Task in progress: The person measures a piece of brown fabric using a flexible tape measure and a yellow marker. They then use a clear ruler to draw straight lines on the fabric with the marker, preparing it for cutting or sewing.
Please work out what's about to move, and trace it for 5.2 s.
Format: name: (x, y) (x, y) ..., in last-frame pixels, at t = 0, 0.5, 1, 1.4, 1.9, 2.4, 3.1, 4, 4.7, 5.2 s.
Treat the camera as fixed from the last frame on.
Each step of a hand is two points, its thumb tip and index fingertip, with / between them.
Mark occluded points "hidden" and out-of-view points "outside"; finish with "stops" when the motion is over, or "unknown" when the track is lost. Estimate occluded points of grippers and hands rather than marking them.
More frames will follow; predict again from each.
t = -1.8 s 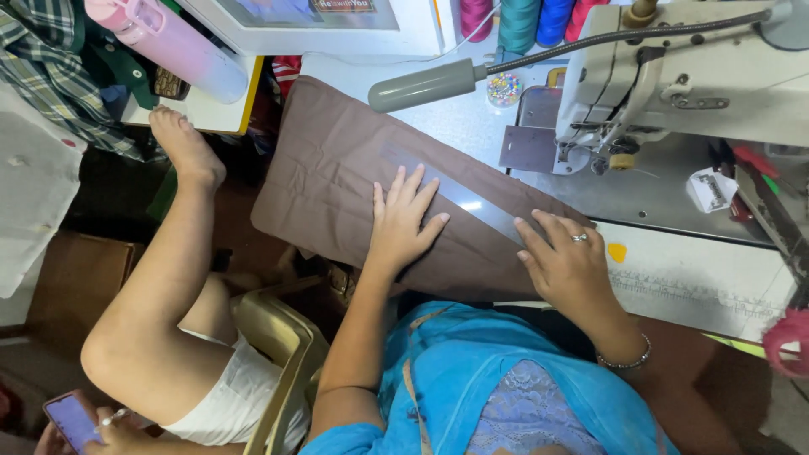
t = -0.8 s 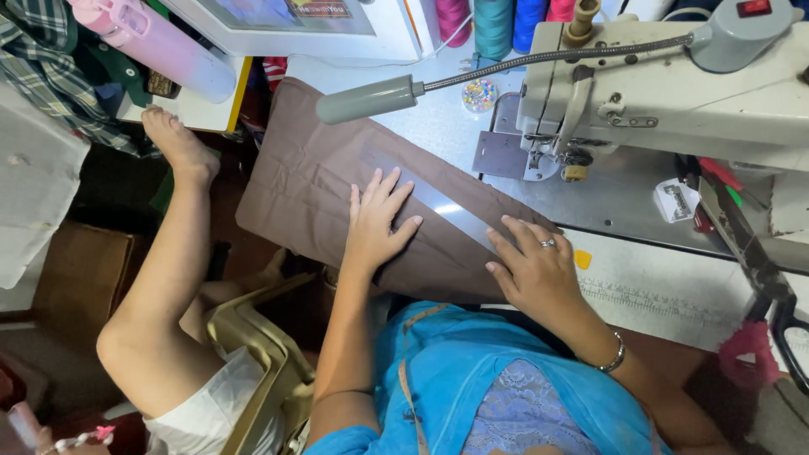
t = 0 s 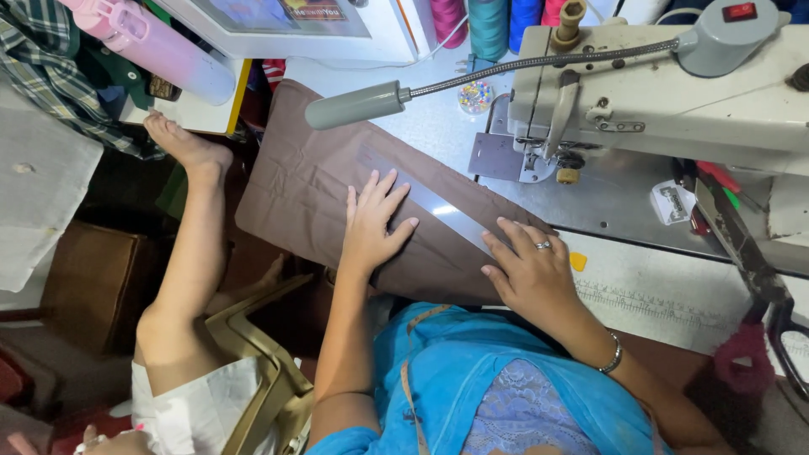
left hand: (416, 221)/(409, 187) (417, 221)/(409, 187) (416, 221)/(410, 186) (415, 219)/(410, 186) (415, 219)/(409, 186) (415, 220)/(410, 186) (427, 194)/(424, 157) (442, 214)/(423, 174) stops
right hand: (487, 269)/(484, 238) (487, 268)/(485, 238) (488, 265)/(488, 235) (489, 264)/(490, 234) (499, 258)/(499, 228) (500, 253)/(507, 224) (494, 255)/(511, 221) (494, 254)/(509, 221) (557, 251)/(562, 233) (576, 266)/(583, 249)

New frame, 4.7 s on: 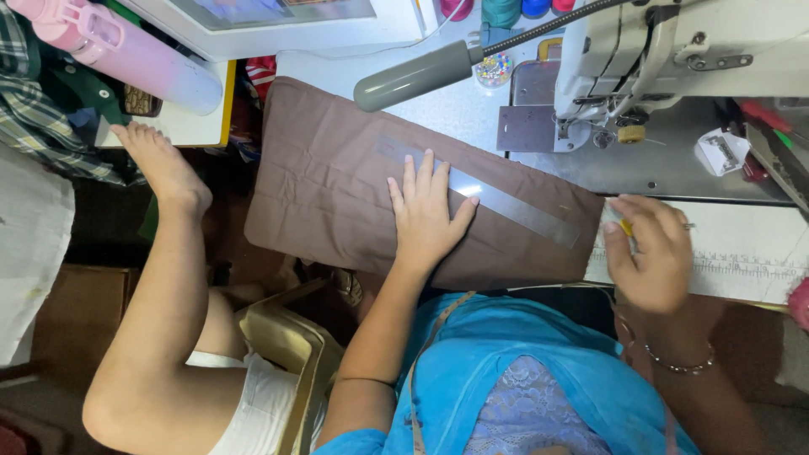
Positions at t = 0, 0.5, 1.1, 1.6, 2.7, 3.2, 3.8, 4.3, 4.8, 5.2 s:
yellow tailor's chalk: (626, 227) (623, 227) hidden hidden (611, 210) hidden hidden hidden hidden hidden
left hand: (474, 199)/(447, 167) (478, 200)/(447, 163) (475, 205)/(447, 166) (482, 200)/(450, 168) (487, 201)/(451, 167) (486, 202)/(450, 169) (485, 202)/(448, 168) (474, 201)/(445, 170) (470, 205)/(442, 167) (427, 170)/(402, 132)
right hand: (610, 222)/(614, 203) (622, 236)/(626, 216) (610, 230)/(578, 200) (607, 224)/(585, 204) (604, 217)/(597, 196) (583, 219)/(579, 205) (582, 222)/(576, 202) (579, 220)/(578, 203) (574, 223)/(579, 203) (573, 224)/(579, 202)

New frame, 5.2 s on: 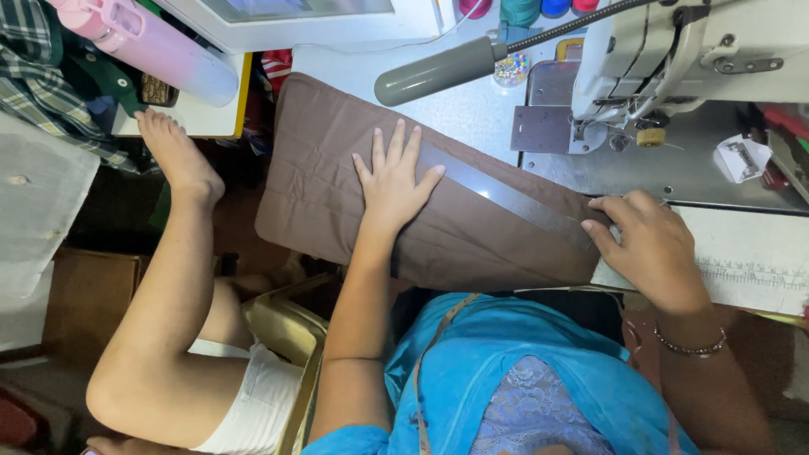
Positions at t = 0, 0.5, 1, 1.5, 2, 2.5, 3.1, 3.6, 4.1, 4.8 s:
yellow tailor's chalk: hidden hidden (626, 216) (624, 205) (577, 208) (536, 195) hidden hidden (544, 200) hidden
left hand: (442, 168)/(418, 129) (507, 246)/(506, 200) (514, 254)/(514, 213) stops
right hand: (588, 227)/(595, 205) (587, 227)/(594, 207) (621, 222)/(605, 206) (617, 211)/(609, 196) (576, 209)/(570, 208) (538, 194)/(536, 191) (522, 186)/(531, 191) (597, 223)/(606, 225) (551, 203)/(560, 201) (490, 172)/(493, 171)

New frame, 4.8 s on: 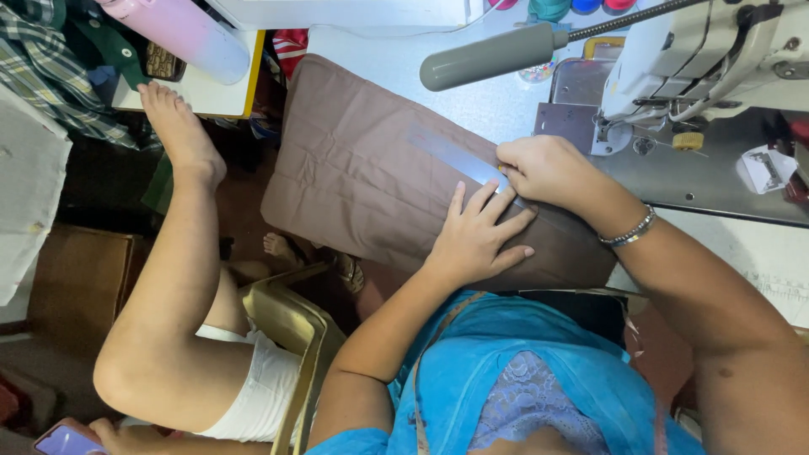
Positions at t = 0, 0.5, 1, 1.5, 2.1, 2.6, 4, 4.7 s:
brown fabric: (430, 183) (430, 183) (430, 183) (430, 183) (430, 183) (430, 183) (513, 226) (492, 212)
straight ruler: (503, 186) (500, 186) (497, 186) (496, 187) (497, 186) (502, 185) (592, 225) (602, 215)
left hand: (532, 251)/(533, 213) (531, 251)/(532, 211) (532, 251)/(532, 211) (531, 249)/(531, 211) (530, 250)/(531, 212) (531, 250)/(533, 211) (157, 94)/(123, 68) (277, 81)/(282, 72)
right hand: (507, 170)/(510, 169) (483, 157)/(486, 154) (473, 148)/(475, 148) (458, 140)/(459, 142) (431, 126)/(434, 128) (521, 177)/(524, 179) (671, 269)/(667, 270) (676, 265)/(673, 270)

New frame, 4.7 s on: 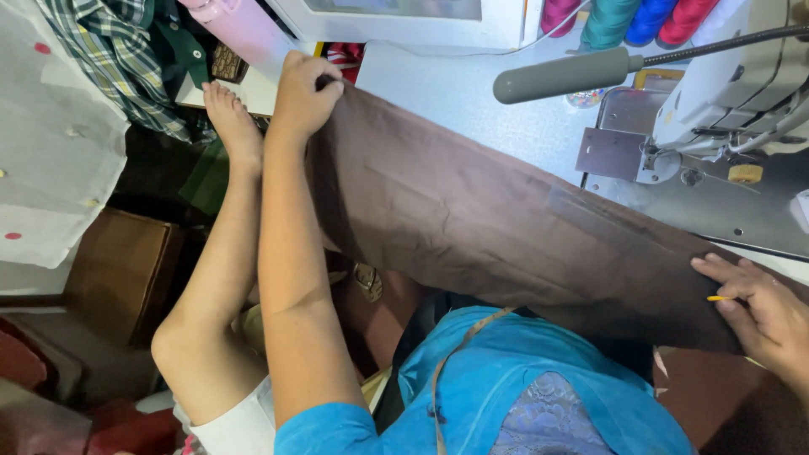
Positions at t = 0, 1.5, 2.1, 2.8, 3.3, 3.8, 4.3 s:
brown fabric: (531, 227) (524, 228) (524, 233) (514, 229) (523, 250) (530, 249) (515, 236)
straight ruler: (645, 240) (591, 226) (589, 228) (557, 220) (539, 260) (526, 276) (557, 237)
yellow tailor's chalk: (718, 298) (619, 264) (615, 267) (534, 218) (526, 267) (515, 279) (546, 234)
left hand: (338, 86)/(343, 78) (371, 83)/(373, 65) (374, 98)/(375, 75) (406, 128)/(390, 102) (344, 227)/(332, 215) (345, 191)/(318, 175) (409, 97)/(391, 70)
right hand: (722, 297)/(718, 303) (624, 267)/(621, 266) (620, 269)/(614, 263) (531, 220)/(537, 211) (522, 268)/(525, 263) (512, 279)/(513, 277) (553, 233)/(536, 201)

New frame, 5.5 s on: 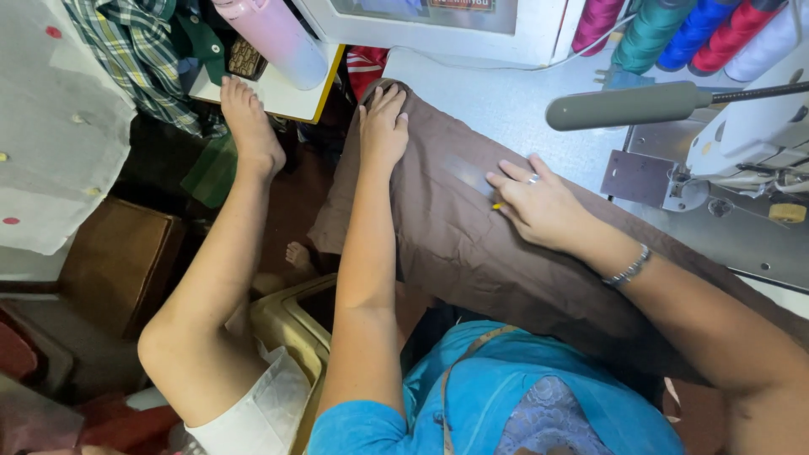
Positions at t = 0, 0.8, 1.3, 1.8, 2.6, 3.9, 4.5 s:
brown fabric: (531, 240) (523, 241) (541, 246) (547, 248) stops
straight ruler: (518, 202) (479, 165) (487, 176) (487, 176) (487, 176) (508, 182) (510, 182)
yellow tailor's chalk: (497, 206) (462, 159) hidden hidden (640, 309) (630, 221) (609, 230)
left hand: (399, 114)/(404, 91) (409, 115)/(407, 100) (407, 112)/(405, 98) (414, 122)/(407, 101) (420, 129)/(405, 101) (453, 145)/(412, 108) (461, 154)/(417, 110)
right hand: (503, 205)/(498, 190) (468, 164)/(473, 162) outside outside (655, 316)/(638, 313) (627, 235)/(604, 227) (598, 248)/(590, 233)

